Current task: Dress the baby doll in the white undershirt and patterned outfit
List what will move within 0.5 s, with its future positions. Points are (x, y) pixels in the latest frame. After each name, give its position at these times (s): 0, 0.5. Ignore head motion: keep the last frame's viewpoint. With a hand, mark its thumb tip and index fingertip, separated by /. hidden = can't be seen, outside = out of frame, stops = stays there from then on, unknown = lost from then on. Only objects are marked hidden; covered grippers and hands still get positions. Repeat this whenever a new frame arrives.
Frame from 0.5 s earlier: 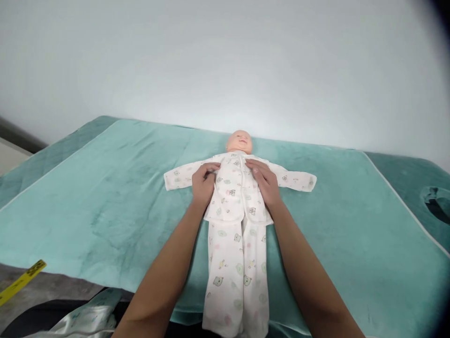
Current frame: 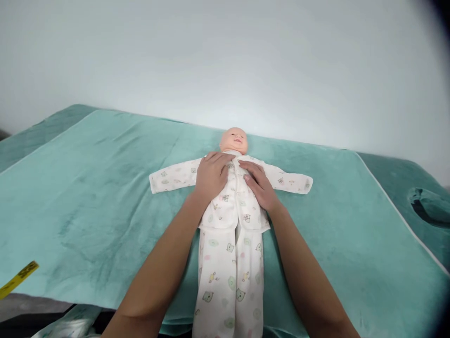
left hand: (225, 165)/(236, 158) (222, 237)/(229, 215)
right hand: (247, 176)/(239, 166) (240, 234)/(244, 202)

